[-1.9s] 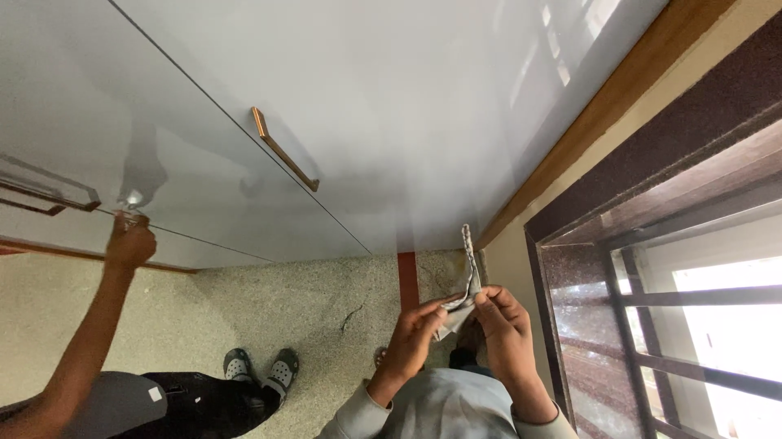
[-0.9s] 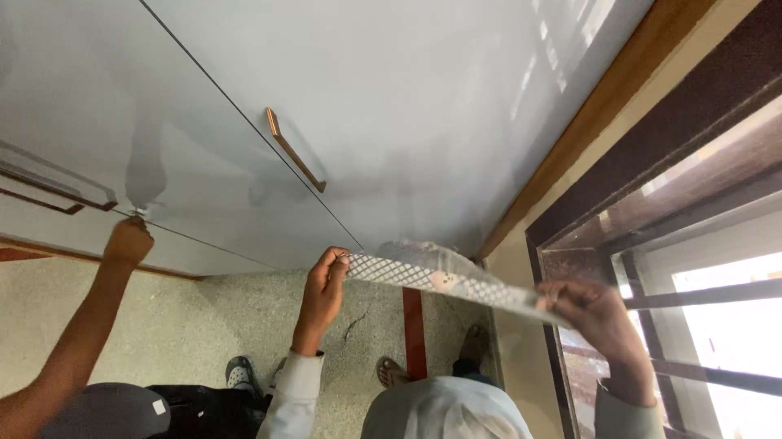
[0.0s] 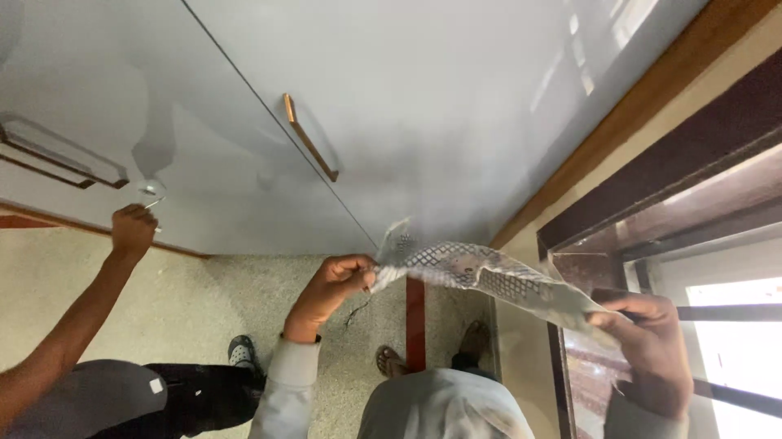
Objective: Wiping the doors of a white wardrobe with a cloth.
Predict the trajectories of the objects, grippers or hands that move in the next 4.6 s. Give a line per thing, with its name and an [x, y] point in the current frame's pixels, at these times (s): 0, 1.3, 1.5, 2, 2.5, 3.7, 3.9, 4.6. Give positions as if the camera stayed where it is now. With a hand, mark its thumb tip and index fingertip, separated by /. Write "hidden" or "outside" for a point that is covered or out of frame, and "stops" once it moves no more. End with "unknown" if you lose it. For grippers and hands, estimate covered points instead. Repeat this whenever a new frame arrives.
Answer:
patterned cleaning cloth: [470, 268] [435, 264] [431, 257] [426, 213] [481, 297] [439, 293] [434, 248] [422, 245]
left hand: [373, 278]/[379, 279] [365, 271]/[365, 277] [328, 298]/[341, 299] [335, 233]/[327, 222] [418, 269]/[459, 287] [421, 273]/[420, 271] [410, 255]/[420, 239] [382, 208]/[378, 182]
right hand: [596, 318]/[591, 310] [550, 267]/[545, 260] [597, 286]/[593, 281] [537, 233]/[538, 233] [434, 322]/[424, 314] [453, 328]/[444, 318] [466, 293]/[462, 299] [475, 219]/[463, 222]

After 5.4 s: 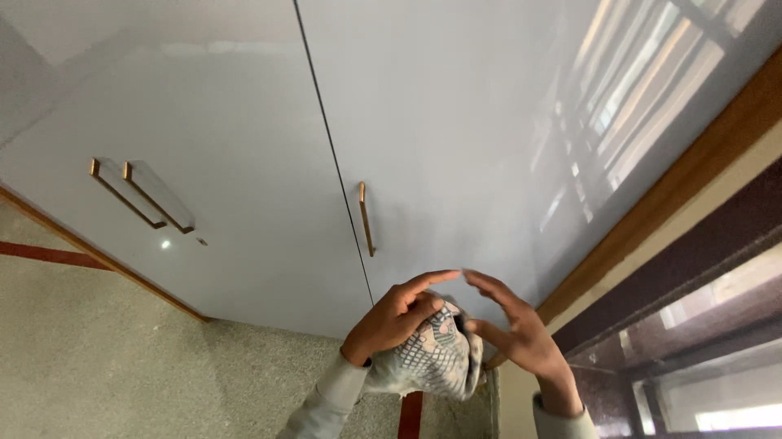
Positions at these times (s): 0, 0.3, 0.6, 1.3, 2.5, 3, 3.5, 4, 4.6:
patterned cleaning cloth: [434, 354] [444, 350] [441, 338] [369, 363] [405, 346] [493, 375] [496, 378] [492, 356] [446, 372]
left hand: [440, 298]/[453, 270] [439, 311]/[454, 282] [431, 297]/[434, 290] [438, 307]/[433, 307] [408, 312]/[408, 309] [394, 339]/[384, 338] [380, 299]/[386, 294] [321, 312]/[337, 307] [452, 315]/[455, 308]
right hand: [468, 313]/[471, 276] [474, 308]/[465, 306] [470, 325]/[468, 312] [440, 332]/[447, 303] [522, 322]/[515, 322] [610, 303]/[607, 296] [645, 309]/[641, 303] [714, 404]/[700, 392] [477, 308]/[467, 309]

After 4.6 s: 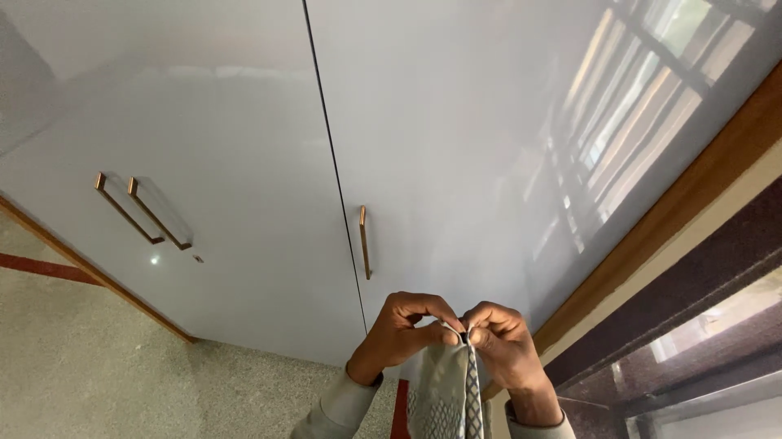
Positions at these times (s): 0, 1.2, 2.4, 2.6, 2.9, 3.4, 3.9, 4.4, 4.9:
patterned cleaning cloth: [448, 393] [460, 402] [423, 361] [429, 368] [434, 358] [460, 391] [462, 389] [451, 395] [422, 373]
left hand: [454, 334]/[456, 327] [460, 355]/[462, 337] [402, 295]/[402, 290] [403, 306]/[402, 304] [396, 303]/[395, 301] [429, 326]/[413, 280] [479, 377]/[471, 345] [464, 366]/[452, 348] [415, 320]/[419, 314]
right hand: [477, 327]/[467, 328] [463, 337]/[463, 334] [497, 376]/[500, 365] [502, 368]/[502, 362] [507, 372]/[509, 359] [488, 356]/[492, 337] [474, 360]/[474, 343] [460, 355]/[457, 336] [460, 378]/[456, 362]

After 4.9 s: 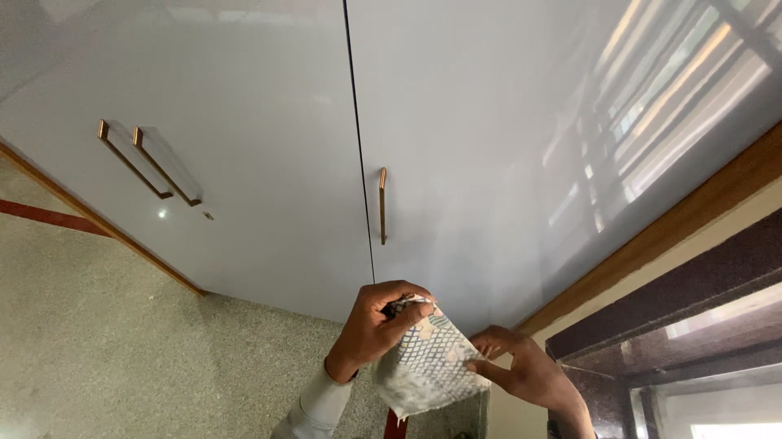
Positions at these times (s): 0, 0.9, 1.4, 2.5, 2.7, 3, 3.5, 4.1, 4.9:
patterned cleaning cloth: [430, 360] [416, 337] [415, 338] [338, 133] [321, 116] [304, 112] [255, 98] [205, 88] [195, 72]
left hand: [428, 309]/[432, 301] [363, 312]/[370, 304] [351, 321]/[356, 317] [261, 153]/[265, 146] [271, 138]/[270, 124] [275, 145]/[272, 129] [224, 121]/[220, 109] [196, 110]/[190, 84] [177, 89]/[161, 66]
right hand: [467, 366]/[464, 350] [484, 330]/[481, 335] [476, 314]/[478, 306] [386, 150]/[406, 146] [349, 139]/[389, 118] [311, 122]/[335, 125] [246, 118]/[269, 93] [191, 95]/[209, 69] [194, 80]/[197, 58]

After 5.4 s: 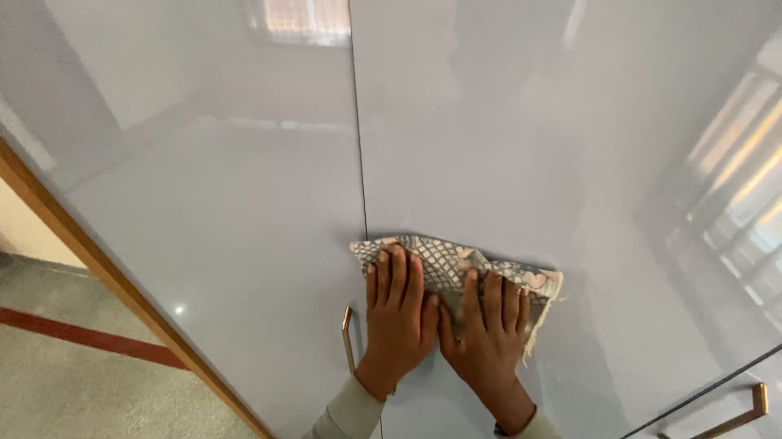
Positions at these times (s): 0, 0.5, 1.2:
patterned cleaning cloth: [457, 280] [459, 263] [478, 312]
left hand: [429, 293]/[412, 254] [435, 287]/[415, 250] [464, 330]/[449, 296]
right hand: [445, 300]/[474, 269] [447, 289]/[472, 254] [476, 321]/[494, 289]

